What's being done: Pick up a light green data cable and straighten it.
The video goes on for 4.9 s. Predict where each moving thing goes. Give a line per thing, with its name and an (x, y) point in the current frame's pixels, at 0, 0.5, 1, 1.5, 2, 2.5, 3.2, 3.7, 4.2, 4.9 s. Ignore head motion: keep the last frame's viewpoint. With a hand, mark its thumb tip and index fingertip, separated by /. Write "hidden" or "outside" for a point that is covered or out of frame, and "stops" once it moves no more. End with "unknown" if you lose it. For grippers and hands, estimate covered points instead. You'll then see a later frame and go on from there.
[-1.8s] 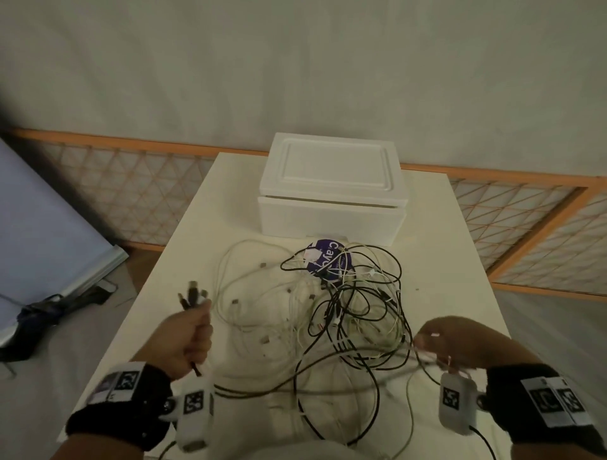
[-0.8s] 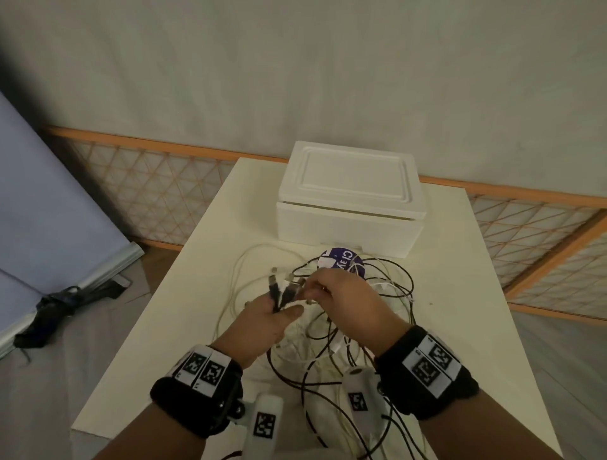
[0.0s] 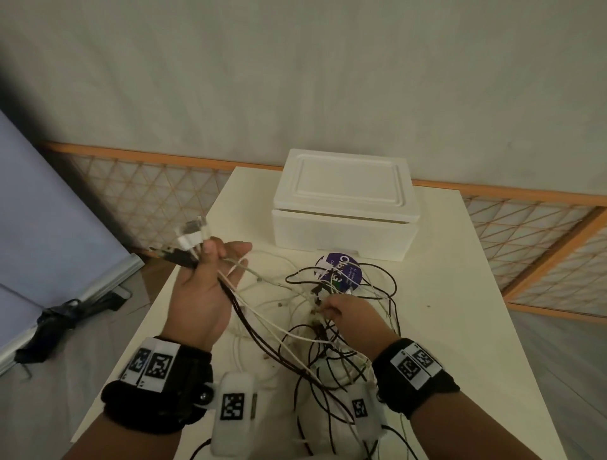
bunch of black and white USB cables: (237, 304) (238, 302) (232, 317) (280, 287) (241, 263) (240, 275) (291, 291) (259, 254) (250, 242) (228, 240)
light green data cable: (285, 286) (284, 299) (289, 290) (316, 301) (254, 278) (231, 224) (273, 300) (321, 243) (315, 221) (268, 229)
left hand: (214, 236)/(222, 254) (225, 237)/(227, 228) (196, 239)/(216, 253) (308, 284)/(314, 283) (271, 267)/(283, 253) (244, 223)/(253, 207) (311, 298)/(316, 293) (280, 268)/(296, 249) (275, 261)/(294, 234) (252, 170)/(237, 168)
right hand: (326, 308)/(319, 311) (308, 318)/(308, 318) (328, 285)/(327, 292) (305, 283)/(308, 256) (316, 294)/(313, 296) (329, 308)/(330, 307) (316, 292)/(329, 275) (313, 310)/(323, 315) (327, 304)/(329, 290) (335, 314)/(347, 329)

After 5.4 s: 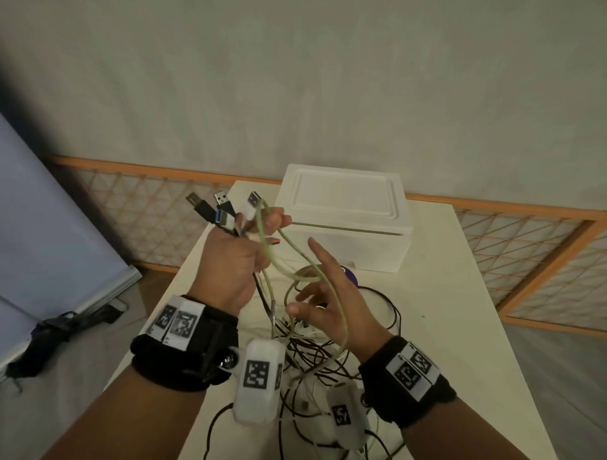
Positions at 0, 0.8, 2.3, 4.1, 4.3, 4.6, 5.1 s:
bunch of black and white USB cables: (242, 242) (234, 319) (192, 369) (268, 312) (260, 336) (288, 338) (217, 369)
light green data cable: (299, 275) (310, 342) (319, 333) (327, 299) (299, 332) (322, 332) (297, 371)
left hand: (278, 233)/(279, 218) (238, 255)/(223, 283) (131, 289)/(130, 314) (137, 258)/(134, 284) (122, 288)/(128, 305) (171, 282)/(160, 310) (182, 275)/(168, 303)
right hand: (287, 303)/(301, 246) (435, 305)/(415, 273) (463, 301)/(484, 336) (460, 299)/(461, 304) (425, 325)/(446, 344) (468, 307)/(494, 335) (366, 339)/(381, 358)

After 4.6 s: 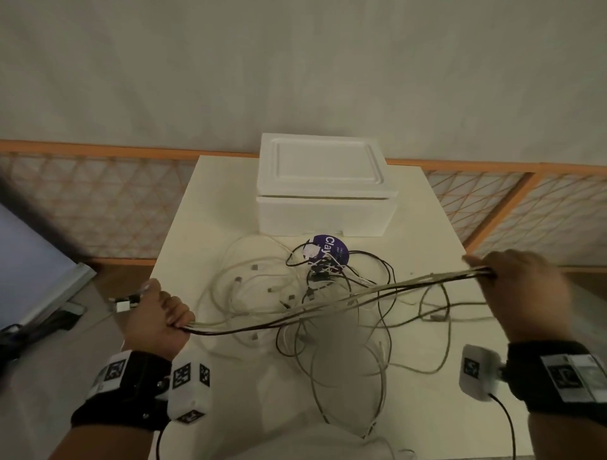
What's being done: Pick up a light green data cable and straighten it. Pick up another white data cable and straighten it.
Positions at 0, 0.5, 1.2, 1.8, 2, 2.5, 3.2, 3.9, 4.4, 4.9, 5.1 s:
bunch of black and white USB cables: (308, 313) (238, 356) (225, 373) (222, 381) (221, 388) (203, 388) (233, 375) (268, 300) (266, 288) (243, 314) (249, 316)
light green data cable: (341, 302) (320, 343) (269, 377) (266, 379) (268, 385) (259, 375) hidden hidden hidden hidden hidden
white data cable: hidden (363, 401) (355, 404) (349, 407) (347, 407) (305, 323) (330, 259) (333, 303) (304, 294) (288, 319) (313, 308)
thin black cable: (332, 313) (332, 313) (332, 313) (332, 313) (332, 313) (332, 313) (332, 313) (299, 260) (300, 246) (284, 248) (285, 245)
left hand: (162, 274)/(158, 306) (178, 265)/(173, 297) (198, 276)/(189, 309) (202, 283)/(190, 315) (201, 288)/(188, 322) (161, 283)/(140, 325) (252, 287)/(240, 312) (234, 249)/(233, 252) (284, 262)/(288, 262) (238, 272)/(241, 274) (246, 270)/(247, 274)
right hand: (473, 259)/(497, 280) (378, 301)/(394, 317) (341, 401)/(350, 405) (347, 407)/(346, 406) (341, 394)/(351, 396) (335, 310)/(340, 314) (361, 236)/(364, 246) (384, 311)/(402, 310) (306, 277)/(299, 261) (318, 324)/(326, 320) (347, 287)/(340, 287)

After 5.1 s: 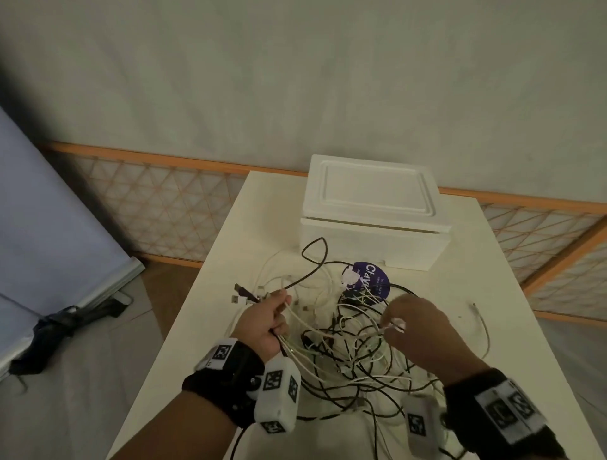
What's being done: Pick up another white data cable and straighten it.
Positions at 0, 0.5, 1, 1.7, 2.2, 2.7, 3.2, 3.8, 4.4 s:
bunch of black and white USB cables: (283, 341) (284, 328) (284, 326) (289, 326) (266, 319) (299, 307) (297, 310) (298, 309) (259, 306)
white data cable: (351, 346) (314, 352) (313, 313) (309, 302) (322, 354) (318, 299) (307, 294) (315, 281) (293, 305)
thin black cable: (324, 270) (338, 268) (340, 268) (334, 265) (321, 263) (357, 316) stops
left hand: (285, 293)/(285, 298) (300, 291)/(300, 286) (285, 278)/(304, 280) (292, 275)/(308, 294) (262, 267)/(268, 271) (317, 277)/(326, 284) (298, 267)/(316, 260) (308, 279)/(325, 287) (236, 254)/(247, 272)
right hand: (389, 328)/(382, 326) (344, 365)/(318, 304) (309, 303)/(303, 308) (323, 310)/(314, 313) (364, 357)/(399, 366) (309, 302)/(313, 280) (302, 301)/(304, 315) (309, 287)/(305, 290) (309, 320)/(312, 323)

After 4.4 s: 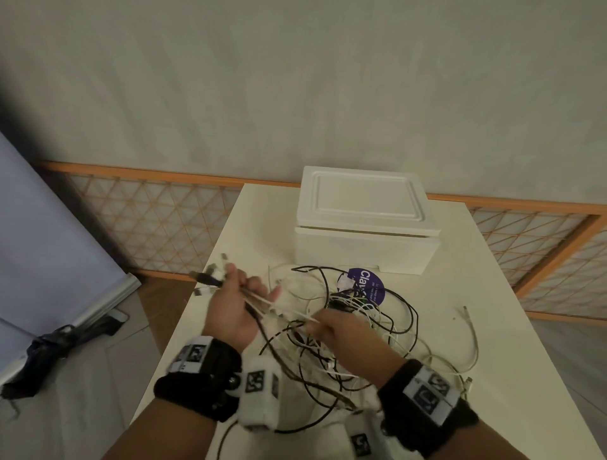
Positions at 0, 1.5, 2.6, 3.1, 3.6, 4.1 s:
bunch of black and white USB cables: (256, 313) (287, 336) (259, 341) (252, 325) (332, 340) (323, 334)
light green data cable: hidden hidden (279, 332) (365, 333) stops
white data cable: (289, 311) (327, 333) (325, 395) (312, 326) (333, 333) (355, 341)
left hand: (232, 263)/(244, 280) (175, 274)/(166, 293) (208, 246)/(207, 285) (151, 251)/(153, 278) (296, 256)/(304, 295) (139, 264)/(154, 291)
right hand: (306, 324)/(309, 328) (453, 355)/(490, 358) (396, 328)/(398, 291) (474, 340)/(474, 338) (373, 379)/(369, 280) (502, 356)/(500, 357)

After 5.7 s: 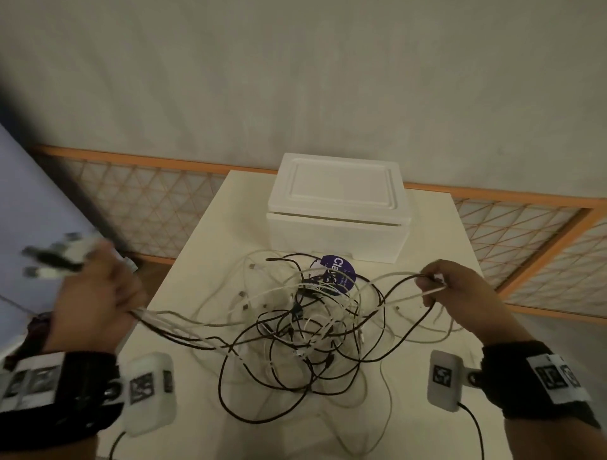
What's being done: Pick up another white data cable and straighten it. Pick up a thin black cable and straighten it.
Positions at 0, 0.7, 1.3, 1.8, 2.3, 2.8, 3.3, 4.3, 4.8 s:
bunch of black and white USB cables: (232, 337) (326, 291) (188, 192) (245, 206) (207, 223) (268, 274) (312, 219) (427, 255) (354, 344)
left hand: (117, 240)/(115, 277) (338, 290)/(337, 306) (108, 87)/(119, 124) (278, 161)/(289, 201) unknown
right hand: (418, 282)/(419, 286) (347, 273)/(352, 267) (353, 312)/(349, 315) (298, 258)/(328, 202) (354, 279)/(362, 288) (319, 264)/(342, 270) (368, 276)/(391, 271) (438, 264)/(438, 269) (583, 353)/(599, 337)

